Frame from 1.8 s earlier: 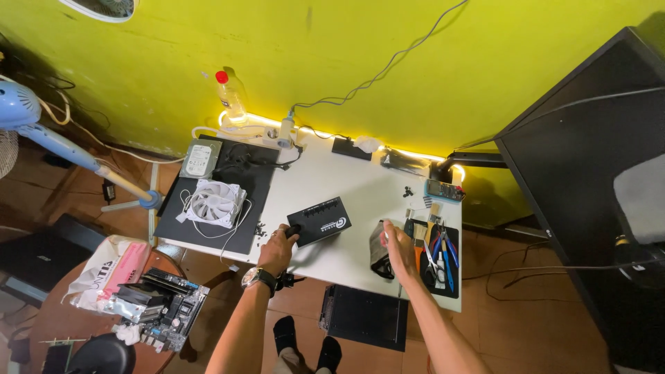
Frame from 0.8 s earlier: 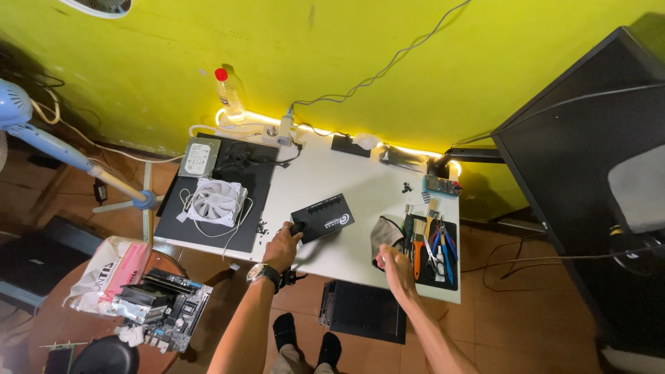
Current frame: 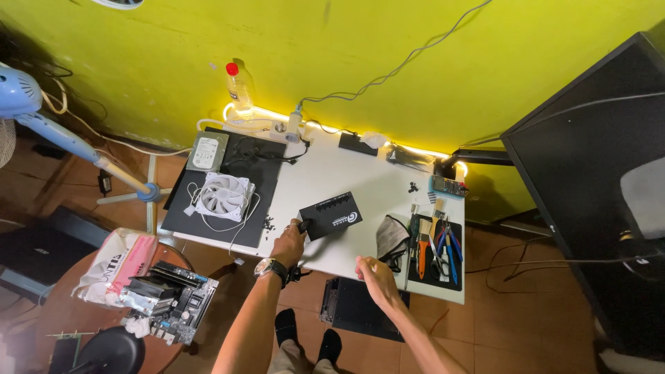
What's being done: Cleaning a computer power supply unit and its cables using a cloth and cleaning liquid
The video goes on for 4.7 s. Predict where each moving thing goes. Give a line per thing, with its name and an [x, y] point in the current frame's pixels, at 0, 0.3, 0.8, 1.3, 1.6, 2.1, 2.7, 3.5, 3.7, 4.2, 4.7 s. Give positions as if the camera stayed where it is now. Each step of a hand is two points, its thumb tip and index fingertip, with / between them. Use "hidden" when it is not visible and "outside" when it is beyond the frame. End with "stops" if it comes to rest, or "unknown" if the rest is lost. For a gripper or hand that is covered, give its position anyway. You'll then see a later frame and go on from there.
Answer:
grey cloth with black trim: [392, 240] [392, 240] [392, 240] [392, 240] [392, 240] [392, 240] [393, 236] [396, 232] [406, 232] [407, 235] [436, 237]
small clear spray bottle: [361, 270] [357, 251] [374, 243] [399, 241] [380, 220] [377, 214] stops
left hand: [303, 233]/[301, 228] [305, 236]/[299, 230] [305, 236]/[299, 230] [311, 232]/[300, 229] [310, 228]/[299, 228] [308, 224]/[299, 225] [299, 220]/[293, 221] [314, 222]/[303, 215] [367, 237]/[371, 229] [396, 260]/[391, 244] [416, 237]/[419, 233]
right hand: [359, 260]/[357, 276] [356, 241]/[355, 256] [373, 232]/[369, 249] [384, 236]/[392, 238] [370, 222]/[375, 211] [388, 217]/[388, 200] [280, 147]/[278, 150] [409, 229]/[409, 225] [409, 242]/[413, 231] [411, 245]/[420, 237] [441, 226]/[444, 224]

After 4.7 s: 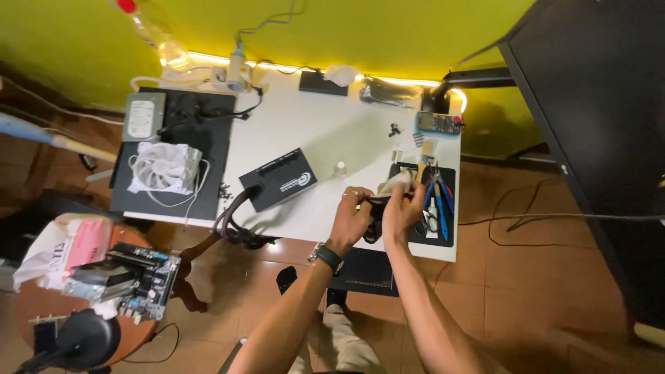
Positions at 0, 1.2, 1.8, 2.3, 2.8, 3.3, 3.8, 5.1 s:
grey cloth with black trim: [387, 201] [260, 170] [232, 187] [267, 177] [265, 188] [247, 213] [230, 205] [264, 198]
left hand: [365, 202]/[371, 195] [234, 214]/[221, 178] [244, 215]/[224, 173] [247, 218]/[224, 177] [242, 219]/[223, 175] [241, 216]/[230, 177] [242, 216]/[230, 179] [233, 214]/[227, 182]
right hand: [397, 186]/[405, 182] [263, 178]/[282, 158] [236, 210]/[236, 186] [265, 193]/[273, 172] [271, 211]/[273, 189] [269, 209]/[274, 185] [244, 210]/[243, 190] [288, 188]/[278, 171]

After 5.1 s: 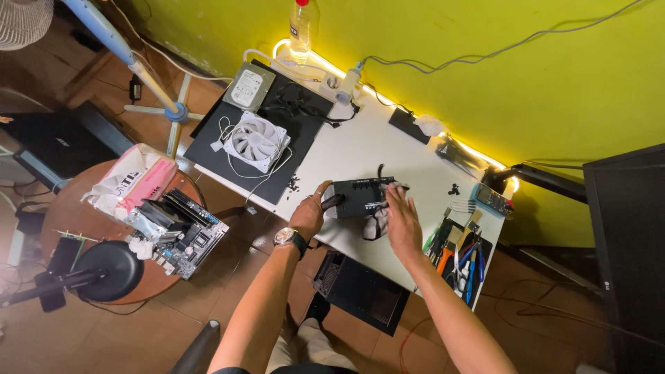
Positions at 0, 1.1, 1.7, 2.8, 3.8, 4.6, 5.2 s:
grey cloth with black trim: [380, 214] [377, 197] [339, 227] [350, 203] [370, 199] [373, 194] [373, 200]
right hand: [388, 210]/[386, 192] [381, 185]/[380, 173] [350, 227]/[345, 212] [355, 224]/[351, 204] [387, 184]/[388, 178] [391, 188]/[387, 178] [385, 183]/[387, 162]

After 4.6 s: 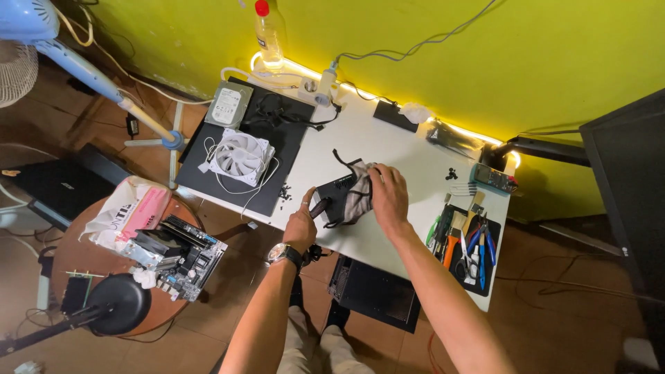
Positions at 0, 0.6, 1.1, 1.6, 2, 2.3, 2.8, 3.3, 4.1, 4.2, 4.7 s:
black power supply unit with cables: [341, 196] [347, 197] [356, 189] [356, 191] [352, 193] [355, 190] [353, 190] [355, 191] [356, 188] [352, 189] [353, 195]
grey cloth with black trim: [359, 191] [360, 197] [343, 222] [345, 223] [364, 195] [341, 224] [340, 214] [340, 219] [335, 213] [328, 223] [341, 202]
left hand: [309, 224]/[312, 188] [306, 222]/[312, 190] [312, 226]/[315, 190] [311, 224]/[315, 190] [312, 225]/[316, 190] [310, 223]/[313, 190] [310, 223]/[311, 198] [309, 219]/[330, 187] [318, 198]/[316, 203] [313, 198]/[320, 188] [302, 227]/[305, 216]
right hand: [376, 182]/[370, 173] [369, 178]/[368, 156] [353, 223]/[340, 206] [341, 232]/[332, 216] [372, 199]/[369, 179] [336, 234]/[329, 217] [335, 211]/[332, 198] [356, 215]/[355, 204] [345, 207]/[347, 204] [336, 213]/[337, 210] [319, 195]/[310, 189]

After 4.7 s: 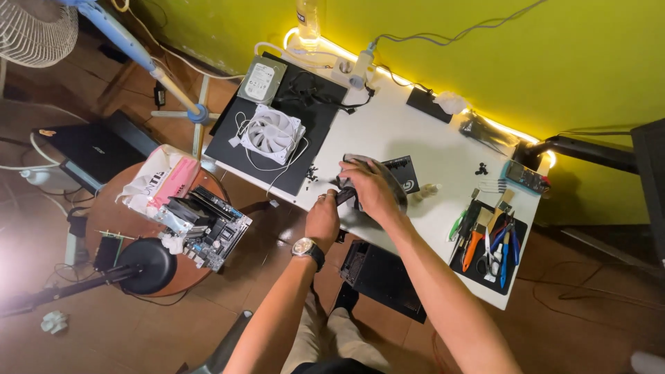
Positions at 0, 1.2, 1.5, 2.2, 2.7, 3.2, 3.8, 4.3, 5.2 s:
black power supply unit with cables: [387, 179] [372, 185] [378, 187] [380, 186] [382, 185] [379, 191] [388, 183] [398, 174] [397, 180]
grey cloth with black trim: [376, 184] [395, 163] [409, 170] [415, 163] [412, 163] [407, 169] [396, 193] [387, 183] [368, 205]
left hand: [331, 207]/[335, 196] [333, 210]/[331, 207] [333, 212]/[332, 208] [334, 213]/[332, 209] [332, 214]/[330, 200] [362, 219]/[358, 176] [361, 205]/[362, 178] [359, 200]/[354, 179] [358, 215]/[347, 191]
right hand: [354, 175]/[345, 169] [390, 171]/[390, 154] [387, 184]/[384, 165] [406, 198]/[400, 175] [415, 190]/[406, 164] [393, 194]/[393, 177] [401, 203]/[392, 187] [372, 208]/[364, 195] [379, 188]/[374, 184]

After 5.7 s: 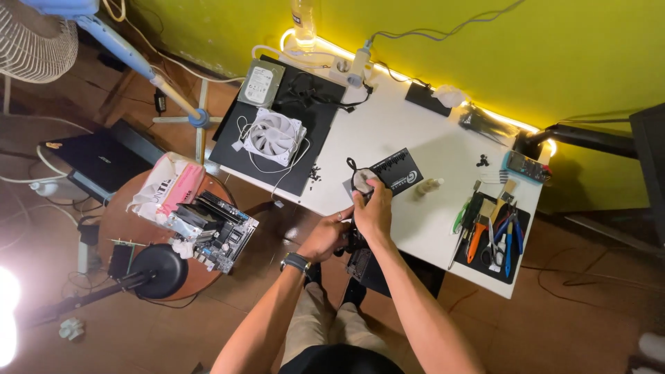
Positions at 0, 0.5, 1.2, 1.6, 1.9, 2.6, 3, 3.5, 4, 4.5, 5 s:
black power supply unit with cables: [387, 176] [373, 168] [373, 172] [374, 171] [375, 166] [379, 171] [382, 173] [383, 179] stops
grey cloth with black trim: [363, 185] [371, 189] [376, 202] [382, 210] [372, 190] [387, 237] [395, 256] [390, 233] [384, 222] [382, 239] [385, 256]
left hand: [347, 224]/[353, 205] [369, 209]/[368, 204] [379, 217]/[364, 207] [376, 214]/[360, 203] [371, 211]/[360, 201] [377, 217]/[365, 199] [383, 221]/[364, 204] [381, 226]/[382, 221] [378, 223]/[375, 216] [372, 222]/[372, 224] [369, 242]/[368, 227]
right hand: [356, 195]/[369, 183] [372, 198]/[382, 182] [381, 219]/[389, 200] [382, 225]/[391, 208] [371, 201]/[378, 187] [391, 243]/[396, 226] [403, 248]/[407, 238] [394, 231]/[395, 211] [381, 232]/[392, 223] [378, 251]/[385, 238] [373, 264]/[383, 247]

